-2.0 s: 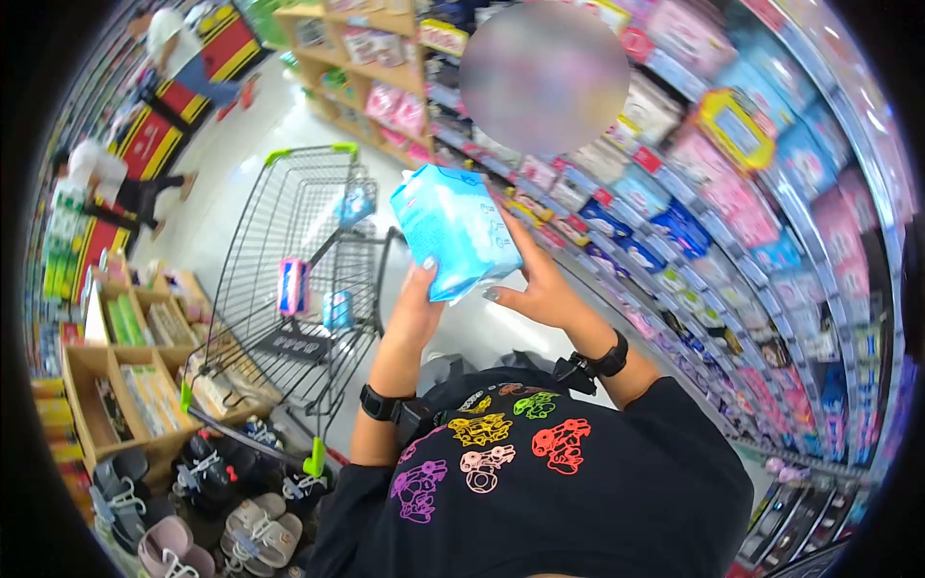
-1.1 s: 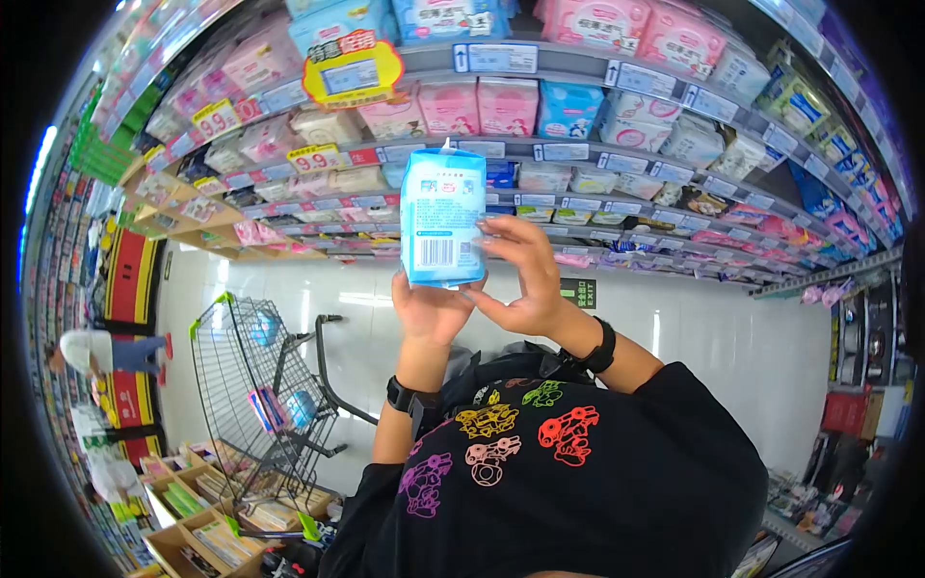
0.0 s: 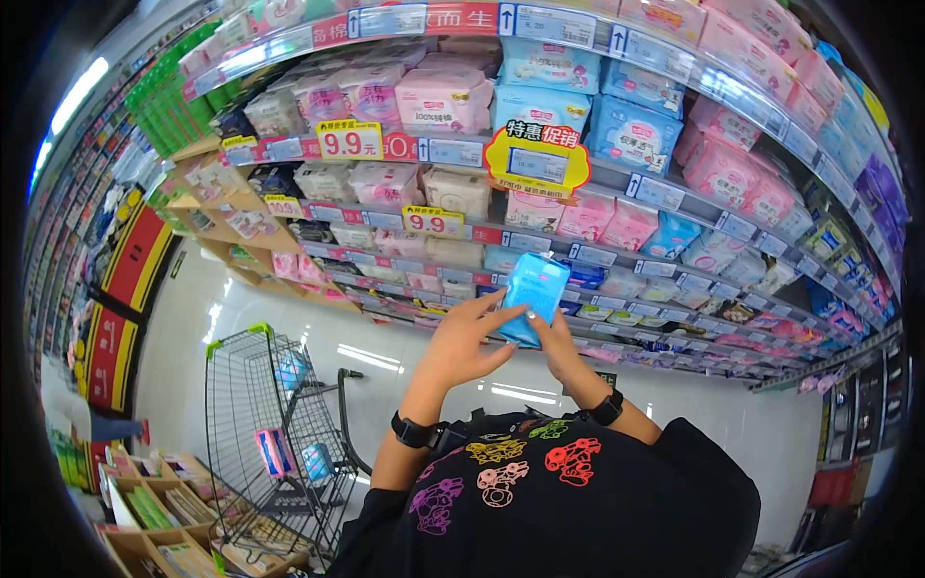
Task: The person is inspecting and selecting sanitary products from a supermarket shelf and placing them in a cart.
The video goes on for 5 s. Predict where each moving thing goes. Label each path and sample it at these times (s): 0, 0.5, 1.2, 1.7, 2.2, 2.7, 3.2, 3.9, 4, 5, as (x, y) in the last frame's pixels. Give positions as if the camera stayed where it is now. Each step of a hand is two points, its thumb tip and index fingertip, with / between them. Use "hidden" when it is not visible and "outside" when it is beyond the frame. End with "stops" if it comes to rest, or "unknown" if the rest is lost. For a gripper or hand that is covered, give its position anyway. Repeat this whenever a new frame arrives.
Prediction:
blue sanitary pad pack: (530, 298) (560, 314) (521, 357) (523, 426) (553, 499) (521, 523) (484, 542) (538, 514) (550, 507) (498, 462)
left hand: (506, 347)/(521, 308) (520, 340)/(533, 296) (519, 360)/(499, 295) (510, 430)/(494, 375) unknown
right hand: (528, 313)/(533, 297) (555, 333)/(554, 309) (554, 366)/(521, 359) (536, 439)/(525, 413) (568, 515)/(554, 494) (537, 539)/(522, 518) (500, 557)/(484, 538) (553, 531)/(539, 506) (563, 524)/(549, 500) (509, 481)/(506, 455)

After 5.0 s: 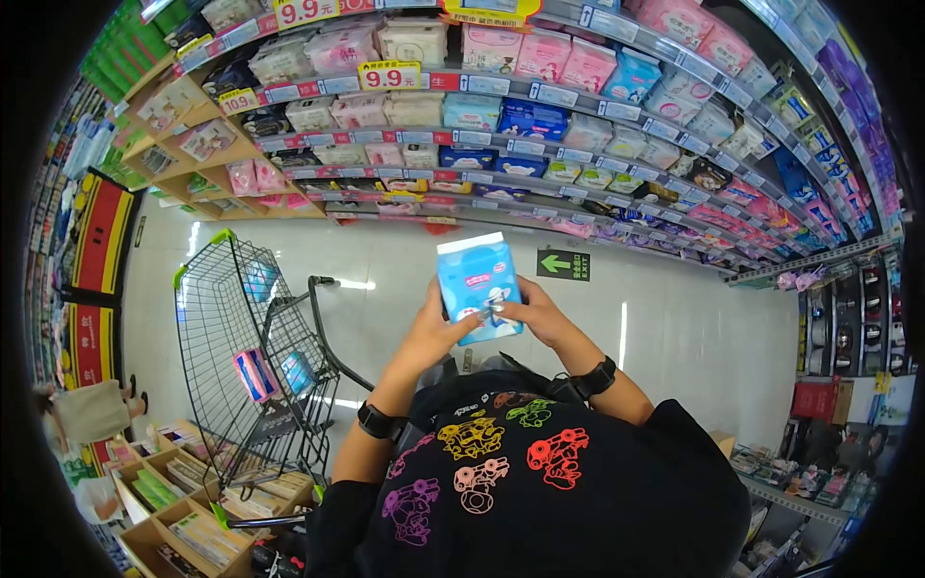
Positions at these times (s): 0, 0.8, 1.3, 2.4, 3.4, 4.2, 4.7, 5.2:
blue sanitary pad pack: (480, 289) (414, 258) (435, 265) (544, 337) (550, 443) (478, 535) (463, 539) (477, 535)
left hand: (475, 315)/(451, 270) (407, 272)/(405, 253) (423, 276)/(423, 260) (529, 353)/(529, 333) (541, 449)/(535, 411) (464, 529)/(475, 501) (453, 533)/(457, 506) (477, 536)/(468, 500)
right hand: (496, 306)/(488, 283) (423, 271)/(432, 259) (439, 281)/(450, 271) (556, 354)/(562, 332) (556, 493)/(588, 434) (492, 575)/(506, 539) (481, 574)/(488, 541) (491, 567)/(503, 541)

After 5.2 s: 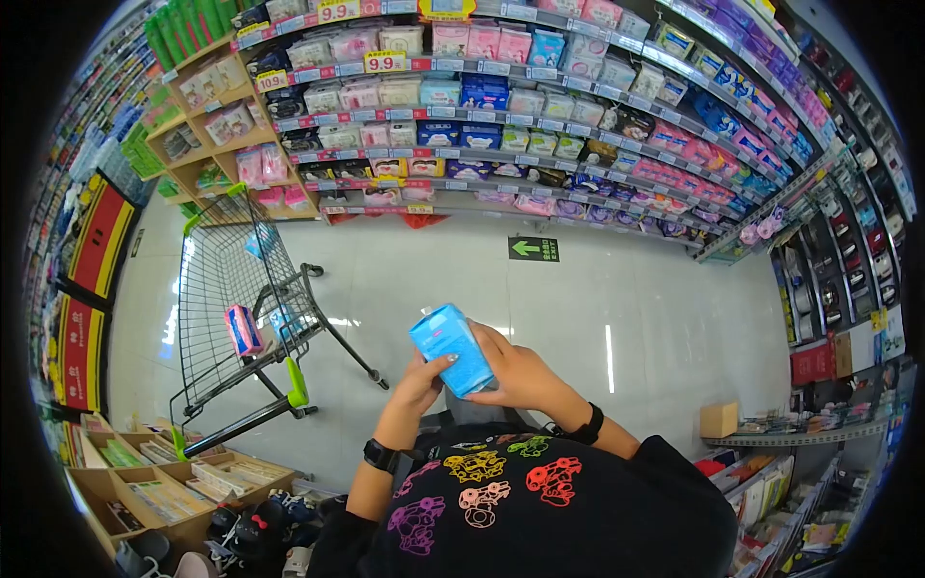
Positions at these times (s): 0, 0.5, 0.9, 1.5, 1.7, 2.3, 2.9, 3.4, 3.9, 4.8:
blue sanitary pad pack: (452, 350) (452, 327) (464, 270) (446, 243) (443, 247) (451, 248) (460, 241) (458, 236) (445, 244) (437, 241)
left hand: (453, 358)/(442, 329) (446, 332)/(441, 311) (458, 273)/(455, 261) (428, 244)/(433, 242) (419, 249)/(430, 246) (424, 246)/(439, 245) (433, 234)/(447, 239) (420, 228)/(450, 231) (406, 240)/(446, 238) (419, 254)/(418, 240)
right hand: (473, 396)/(478, 324) (473, 369)/(474, 293) (483, 309)/(484, 236) (472, 270)/(461, 201) (468, 272)/(457, 205) (474, 277)/(468, 208) (482, 275)/(474, 208) (484, 261)/(476, 210) (473, 268)/(458, 223) (460, 277)/(456, 215)

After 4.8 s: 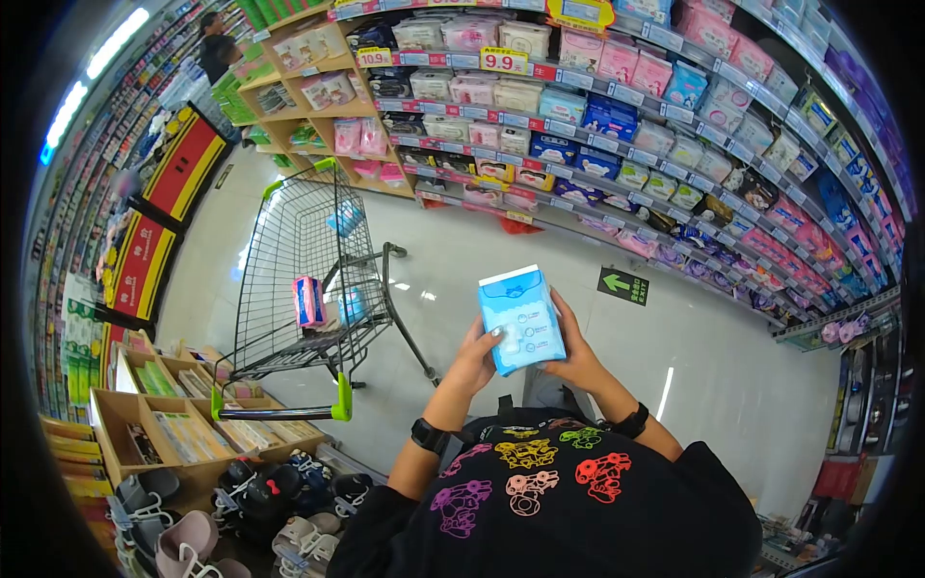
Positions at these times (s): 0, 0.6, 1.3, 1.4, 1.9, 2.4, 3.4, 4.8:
blue sanitary pad pack: (522, 319) (534, 315) (592, 344) (591, 348) (613, 352) (597, 350) (591, 343) (579, 331)
left hand: (499, 332)/(502, 304) (496, 321)/(505, 305) (566, 345)/(573, 332) (567, 351)/(573, 338) (526, 343)/(524, 327) (527, 356)/(531, 339) (543, 359)/(548, 355) (521, 327)/(520, 305)
right hand: (535, 369)/(551, 296) (543, 368)/(568, 298) (592, 392)/(629, 338) (594, 388)/(628, 339) (620, 379)/(634, 341) (609, 374)/(618, 337) (606, 361)/(610, 327) (605, 345)/(598, 312)

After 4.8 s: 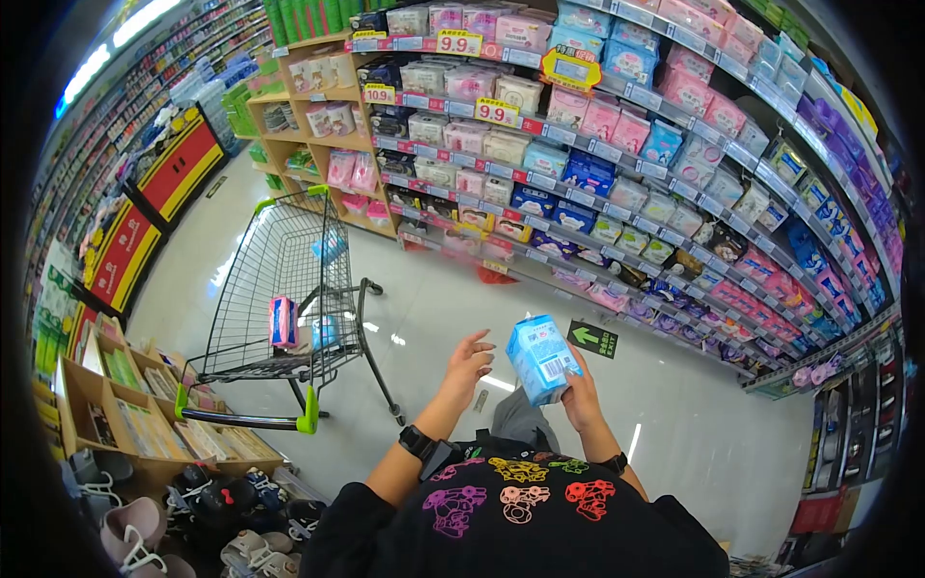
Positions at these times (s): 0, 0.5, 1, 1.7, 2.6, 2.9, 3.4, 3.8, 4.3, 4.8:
blue sanitary pad pack: (543, 360) (521, 354) (522, 348) (551, 345) (572, 334) (575, 330) (580, 304) (579, 292) (603, 283) (620, 233)
left hand: (489, 353)/(489, 335) (464, 349)/(466, 341) (470, 348)/(476, 345) (484, 352)/(482, 357) (506, 331)/(505, 333) (512, 328)/(512, 332) (509, 315)/(506, 315) (507, 307)/(504, 310) (523, 291)/(522, 289) (564, 230)/(567, 235)
right hand: (568, 372)/(563, 344) (545, 367)/(541, 338) (546, 360)/(541, 332) (571, 359)/(568, 332) (591, 348)/(591, 324) (594, 344)/(594, 322) (606, 312)/(595, 301) (608, 299)/(591, 292) (626, 286)/(608, 276) (637, 239)/(629, 237)

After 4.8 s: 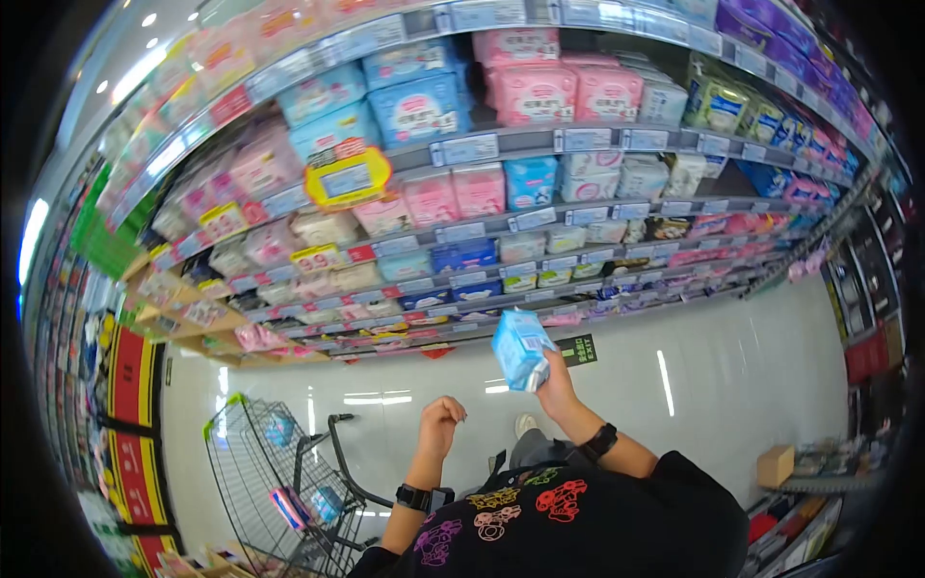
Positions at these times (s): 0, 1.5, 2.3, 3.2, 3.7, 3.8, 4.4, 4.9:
blue sanitary pad pack: (523, 350) (550, 176) hidden hidden hidden hidden hidden hidden
left hand: (448, 412)/(454, 418) (528, 225)/(523, 182) (523, 229)/(524, 195) (522, 244)/(530, 210) (532, 240)/(534, 209) (533, 240)/(535, 210) (539, 237)/(540, 210) (541, 234)/(542, 210)
right hand: (546, 352)/(537, 340) (533, 197)/(578, 170) (519, 176)/(527, 169) (558, 224)/(561, 203) (558, 226)/(560, 210) stops

